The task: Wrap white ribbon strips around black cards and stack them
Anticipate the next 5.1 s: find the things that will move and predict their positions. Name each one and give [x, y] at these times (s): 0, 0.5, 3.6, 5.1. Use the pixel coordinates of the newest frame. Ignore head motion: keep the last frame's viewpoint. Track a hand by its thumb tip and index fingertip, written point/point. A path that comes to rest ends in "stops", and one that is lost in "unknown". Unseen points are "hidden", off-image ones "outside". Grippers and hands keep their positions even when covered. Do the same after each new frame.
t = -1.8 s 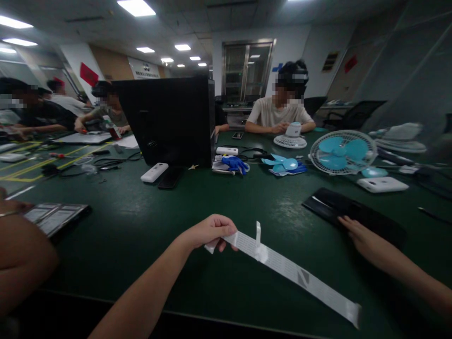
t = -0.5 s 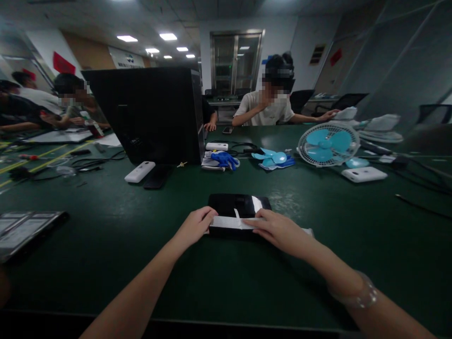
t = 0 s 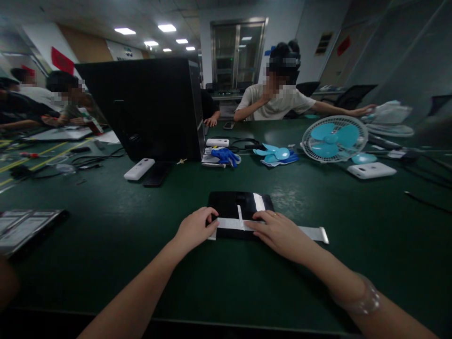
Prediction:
white flat ribbon strip: [256, 226] [254, 225] [353, 202] [273, 270]
left hand: [218, 223]/[218, 217] [217, 220]/[215, 218] [215, 209]/[219, 210] [227, 234]/[228, 240]
right hand: [257, 232]/[245, 223] [250, 238]/[240, 224] [357, 209]/[351, 200] unknown

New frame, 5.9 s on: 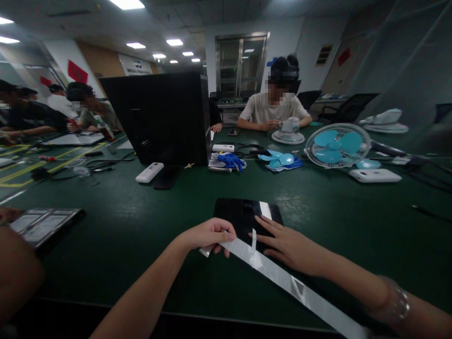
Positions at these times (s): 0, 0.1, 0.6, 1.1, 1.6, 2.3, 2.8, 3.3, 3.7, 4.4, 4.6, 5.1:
white flat ribbon strip: [277, 274] [278, 275] [260, 234] [257, 236] [260, 237] stops
left hand: [237, 237]/[234, 242] [237, 237]/[234, 242] [232, 223]/[229, 231] [223, 216]/[219, 228] [226, 229]/[222, 227] [228, 227]/[222, 227] [226, 227]/[220, 226] [227, 231]/[218, 228] [227, 235]/[218, 231] [222, 235]/[220, 230] [220, 233]/[221, 230] [226, 223]/[221, 228]
right hand: [267, 251]/[251, 234] [268, 254]/[251, 236] [267, 245]/[247, 232] [261, 240]/[245, 233] [265, 244]/[247, 235] [262, 245]/[248, 235] [259, 248]/[247, 236] [255, 255]/[246, 236] stops

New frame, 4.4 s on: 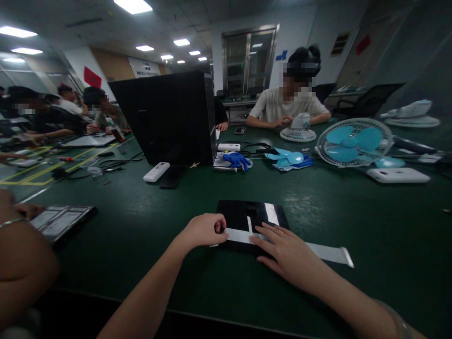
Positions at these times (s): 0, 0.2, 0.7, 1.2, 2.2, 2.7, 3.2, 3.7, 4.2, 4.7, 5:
white flat ribbon strip: [265, 240] [266, 240] [266, 241] [264, 241] [402, 235] outside outside [283, 238] [280, 254] [269, 266] [260, 279]
glossy black plate with white label: [253, 222] [253, 222] [253, 222] [253, 222] [383, 222] outside outside outside outside [389, 212] [295, 215]
left hand: [226, 236]/[224, 231] [223, 234]/[224, 231] [229, 223]/[225, 228] [229, 230]/[222, 228] [223, 213]/[223, 207] [224, 213]/[224, 206] [229, 214]/[230, 207] [226, 208]/[240, 216] [235, 241]/[247, 241] [232, 233]/[241, 232] [227, 244]/[236, 242]

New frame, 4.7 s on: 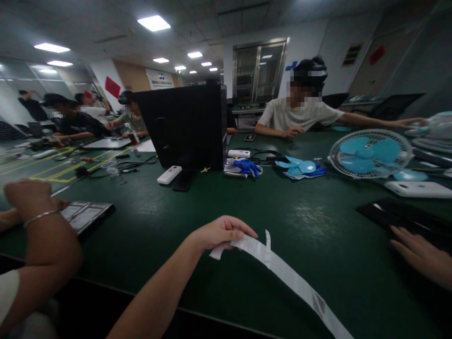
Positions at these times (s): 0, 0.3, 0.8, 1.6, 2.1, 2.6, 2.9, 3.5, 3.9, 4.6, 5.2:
white flat ribbon strip: [284, 271] [275, 283] [280, 256] [278, 235] [281, 236] [283, 237] [285, 237] [283, 239] stops
glossy black plate with white label: [410, 226] [309, 223] [269, 221] [269, 221] [269, 221] [269, 221] [269, 221] [269, 221] [269, 221] [269, 221] [267, 225]
left hand: [246, 236]/[254, 236] [242, 246]/[250, 246] [245, 233]/[249, 230] [243, 226]/[243, 221] [243, 229]/[242, 216] [246, 226]/[243, 213] [247, 225]/[242, 212] [239, 212]/[237, 208] [243, 215]/[242, 207] [238, 211]/[239, 206] [226, 205]/[229, 201]
right hand: [379, 240]/[373, 216] [298, 251]/[291, 229] [291, 262]/[273, 227] [283, 239]/[266, 228] [277, 245]/[265, 230] [276, 250]/[264, 231] [277, 250]/[265, 231] [277, 256]/[265, 237] [278, 256]/[265, 237] [280, 255]/[266, 233] [277, 257]/[265, 236]

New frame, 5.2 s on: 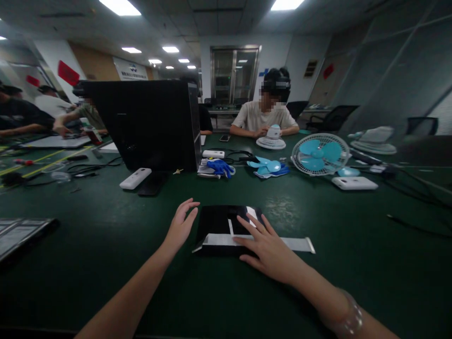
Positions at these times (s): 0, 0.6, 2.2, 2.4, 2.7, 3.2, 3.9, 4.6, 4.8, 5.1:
white flat ribbon strip: [249, 241] [266, 236] [435, 254] [437, 254] [448, 256] [380, 256] [261, 255] [251, 244] [251, 244] [254, 251]
glossy black plate with white label: [231, 228] [250, 222] [425, 233] [425, 233] [425, 233] [425, 233] [425, 233] [409, 228] [405, 227] [327, 213]
left hand: [194, 209]/[199, 205] [191, 207]/[195, 202] [198, 210]/[201, 205] [198, 210]/[201, 204] [198, 210]/[200, 204] [199, 210]/[202, 201] [223, 248]/[221, 262] [215, 238]/[220, 236] [214, 238]/[221, 235] [216, 240]/[225, 242]
right hand: [242, 258]/[232, 237] [255, 246]/[249, 224] [447, 249]/outside [443, 255]/outside [451, 255]/outside unknown

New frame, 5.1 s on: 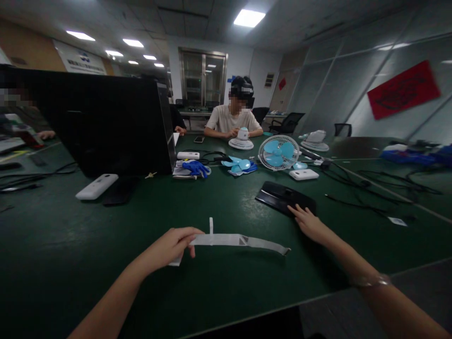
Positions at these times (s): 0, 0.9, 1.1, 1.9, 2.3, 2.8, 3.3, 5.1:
white flat ribbon strip: [230, 240] [221, 233] [227, 226] [229, 228] [231, 227] [232, 228] [232, 228] hidden
glossy black plate with white label: [286, 200] [218, 218] [218, 218] [218, 218] [218, 218] [218, 219] [217, 220] hidden
left hand: [195, 236]/[204, 237] [199, 232]/[202, 236] [194, 224]/[197, 228] [195, 233]/[194, 231] [192, 228]/[188, 222] [188, 225]/[186, 218] stops
right hand: [296, 216]/[288, 206] [231, 245]/[216, 228] [237, 231]/[221, 225] [227, 239]/[218, 227] [229, 241]/[222, 218] [230, 241]/[221, 225] [230, 242]/[222, 223] unknown

